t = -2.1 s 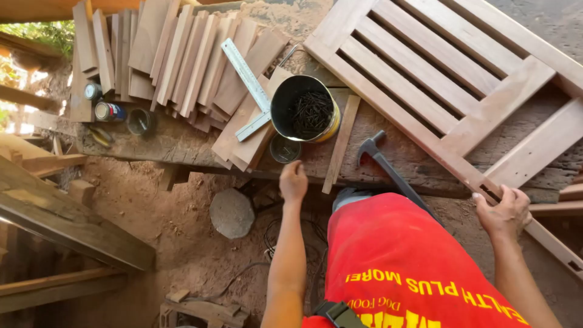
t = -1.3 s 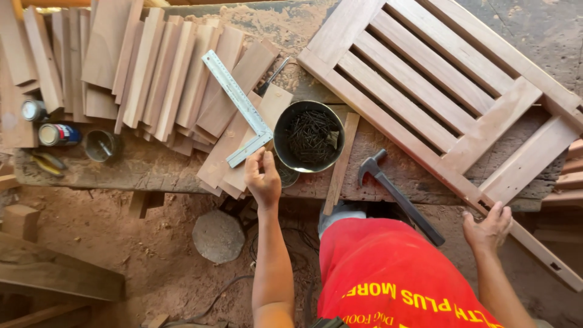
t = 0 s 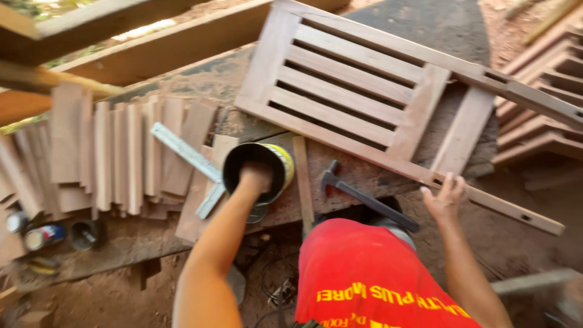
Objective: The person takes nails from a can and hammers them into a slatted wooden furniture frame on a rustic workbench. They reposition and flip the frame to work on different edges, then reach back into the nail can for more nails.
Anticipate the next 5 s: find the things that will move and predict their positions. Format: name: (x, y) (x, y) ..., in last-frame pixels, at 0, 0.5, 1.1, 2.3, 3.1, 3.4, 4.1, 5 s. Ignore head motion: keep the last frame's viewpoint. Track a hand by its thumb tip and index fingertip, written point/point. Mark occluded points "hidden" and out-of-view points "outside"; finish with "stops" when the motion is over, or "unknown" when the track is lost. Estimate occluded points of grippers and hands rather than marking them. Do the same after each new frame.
slatted wooden chair frame: (383, 105) (393, 110) (393, 110) (387, 116) (458, 129) (444, 115) (467, 114) (462, 110)
black claw hammer: (363, 196) (357, 205) (396, 210) (495, 263) outside outside outside outside
dark metal nails: hidden (250, 181) (357, 175) (371, 150) hidden hidden (521, 68) (519, 76)
left hand: (265, 178)/(264, 175) (258, 201)/(242, 185) (363, 193)/(368, 177) (362, 171)/(369, 160) (431, 100)/(462, 65) (450, 36)/(468, 20) (512, 83)/(526, 72) (515, 90)/(530, 78)
right hand: (424, 191)/(451, 172) (378, 230)/(385, 215) (415, 234)/(422, 230) (452, 262)/(447, 271) (505, 244)/(509, 249) (513, 229)/(511, 217) (522, 217)/(498, 214) (522, 214)/(497, 213)

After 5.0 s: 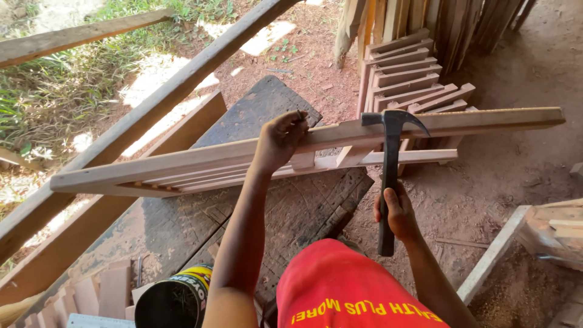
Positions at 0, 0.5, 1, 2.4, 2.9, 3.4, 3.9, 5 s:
slatted wooden chair frame: (291, 152) (294, 152) (294, 152) (281, 158) (284, 156) (281, 157) (270, 159) (287, 159)
black claw hammer: (391, 170) (391, 172) (391, 171) (394, 120) (537, 102) (379, 136) (545, 162) (404, 158)
dark metal nails: (300, 116) (298, 118) (306, 116) (317, 123) (312, 119) (313, 124) (316, 123) (288, 127)
left hand: (305, 124)/(307, 113) (299, 127)/(302, 111) (311, 125)/(313, 119) (314, 130)/(320, 120) (312, 127)/(314, 125) (312, 129)/(316, 126) (312, 131)/(316, 124) (290, 136)/(293, 130)
right hand: (388, 186)/(378, 195) (387, 186)/(377, 197) (388, 184)/(378, 198) (418, 155)/(421, 141) (513, 161)/(508, 133) (407, 173)/(410, 147) (559, 171)/(555, 147) (426, 192)/(430, 179)

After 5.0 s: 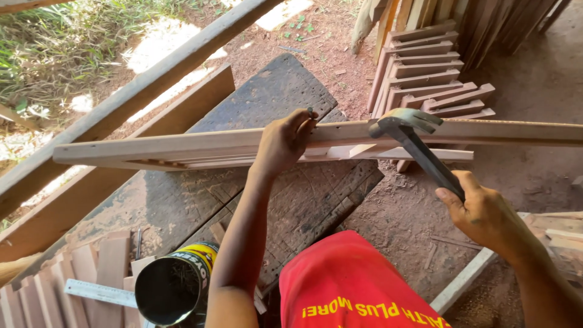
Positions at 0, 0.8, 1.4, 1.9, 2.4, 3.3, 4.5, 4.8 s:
slatted wooden chair frame: (305, 146) (306, 146) (299, 146) (299, 147) (289, 149) (288, 148) (298, 137) (298, 137)
black claw hammer: (424, 157) (425, 157) (417, 156) (531, 92) (556, 152) (544, 143) (441, 161) (450, 137)
dark metal nails: (311, 113) (313, 113) (318, 115) (319, 118) (314, 116) (316, 114) (132, 116) (145, 127)
left hand: (313, 122)/(315, 117) (314, 120)/(315, 117) (314, 119)/(314, 122) (315, 124)/(313, 127) (312, 122)/(311, 125) (312, 120)/(309, 126) (144, 119)/(151, 126) (228, 133)/(229, 135)
right hand: (444, 194)/(448, 181) (444, 196)/(449, 184) (436, 192)/(440, 173) (476, 162)/(475, 161) outside/(549, 140) (572, 143)/(542, 111) (436, 180)/(427, 169) (445, 161)/(446, 159)

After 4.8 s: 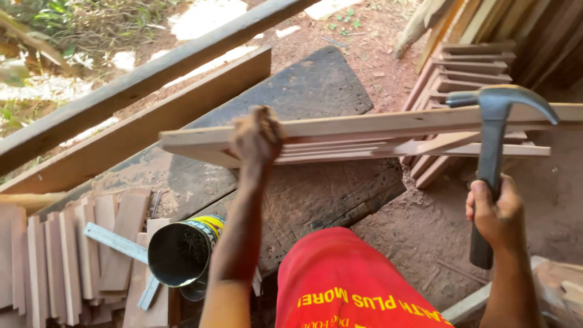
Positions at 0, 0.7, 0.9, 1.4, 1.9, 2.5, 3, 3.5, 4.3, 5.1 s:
slatted wooden chair frame: (383, 137) (389, 126) (390, 128) (388, 126) (387, 125) (386, 128) (378, 126) (378, 126) (378, 126) (370, 125)
black claw hammer: (490, 161) (395, 152) (401, 150) (410, 152) (409, 152) (382, 105) (308, 126) (330, 113) (358, 83) (348, 146)
dark metal nails: (189, 89) (219, 124) (228, 135) (234, 134) (235, 135) (244, 135) (240, 135) (235, 135) (241, 137) (202, 148)
left hand: (266, 112)/(267, 115) (264, 126)/(270, 133) (235, 144)/(238, 141) (242, 140)/(243, 140) (242, 141)/(240, 142) (242, 141)/(245, 138) (237, 141)/(240, 141) (237, 140)/(238, 143) (239, 141)/(241, 142) (211, 153)/(214, 149)
right hand: (479, 185)/(480, 183) (415, 188)/(419, 172) (414, 185)/(421, 174) (418, 184)/(428, 180) (416, 186)/(427, 174) (392, 158)/(388, 127) (346, 159)/(346, 143) (358, 155)/(356, 141) (360, 145)/(364, 153) (370, 174)/(372, 156)

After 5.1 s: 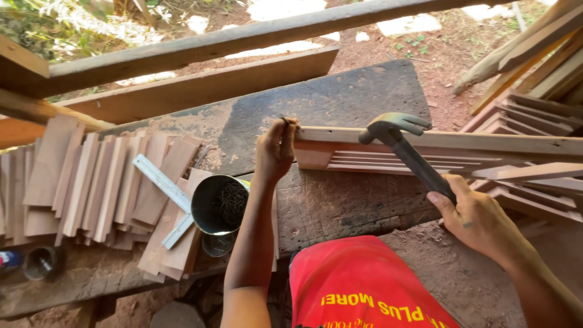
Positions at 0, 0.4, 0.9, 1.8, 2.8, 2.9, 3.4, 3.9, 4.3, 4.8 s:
slatted wooden chair frame: (451, 153) (451, 154) (452, 156) (431, 158) (435, 158) (433, 159) (432, 160) (432, 158) (422, 160) (423, 161)
black claw hammer: (419, 166) (418, 166) (421, 168) (527, 130) (417, 140) (417, 148) (418, 152) (377, 150) (485, 90) (365, 127)
dark metal nails: (285, 121) (290, 118) (290, 118) (299, 128) (292, 123) (290, 123) (288, 125) (292, 133) (293, 135) (287, 133)
left hand: (291, 128)/(295, 126) (297, 126)/(299, 124) (297, 125)/(299, 122) (301, 134)/(302, 131) (297, 131)/(301, 129) (295, 131)/(299, 129) (293, 132)/(297, 131) (297, 136)/(300, 136) (298, 139)/(300, 136) (292, 137)/(293, 134)
right hand: (435, 198)/(440, 183) (434, 198)/(437, 183) (436, 199)/(440, 183) (507, 163)/(500, 132) (433, 190)/(431, 168) (433, 198)/(431, 175) (432, 202)/(432, 176) (404, 191)/(402, 160) (469, 162)/(465, 166) (395, 166)/(393, 149)

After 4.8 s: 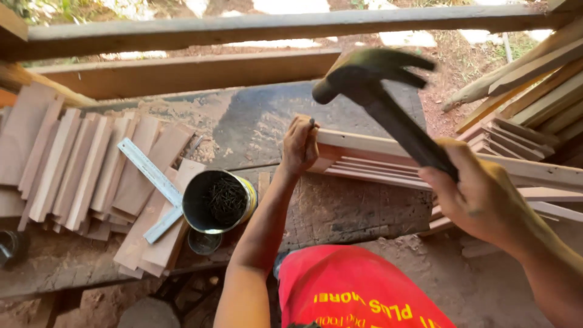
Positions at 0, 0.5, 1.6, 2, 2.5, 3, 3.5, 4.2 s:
slatted wooden chair frame: (451, 169) (451, 166) (447, 168) (450, 166) (455, 167) (451, 170) (456, 173) (494, 180)
black claw hammer: (401, 128) (428, 138) (383, 133) (474, 123) (427, 144) (414, 186) (405, 213) (347, 218)
dark metal nails: (312, 124) (309, 121) (314, 126) (305, 125) (311, 124) (319, 126) (295, 124) (307, 136)
left hand: (316, 129)/(319, 126) (315, 127)/(317, 129) (315, 132)/(319, 137) (312, 127)/(316, 127) (316, 130)/(318, 131) (322, 132)/(324, 131) (300, 128)/(307, 129) (315, 134)/(315, 137)
right hand: (427, 170)/(427, 152) (447, 189)/(448, 158) (417, 173)/(423, 158) (475, 176)/(486, 162) (441, 191)/(445, 161) unknown

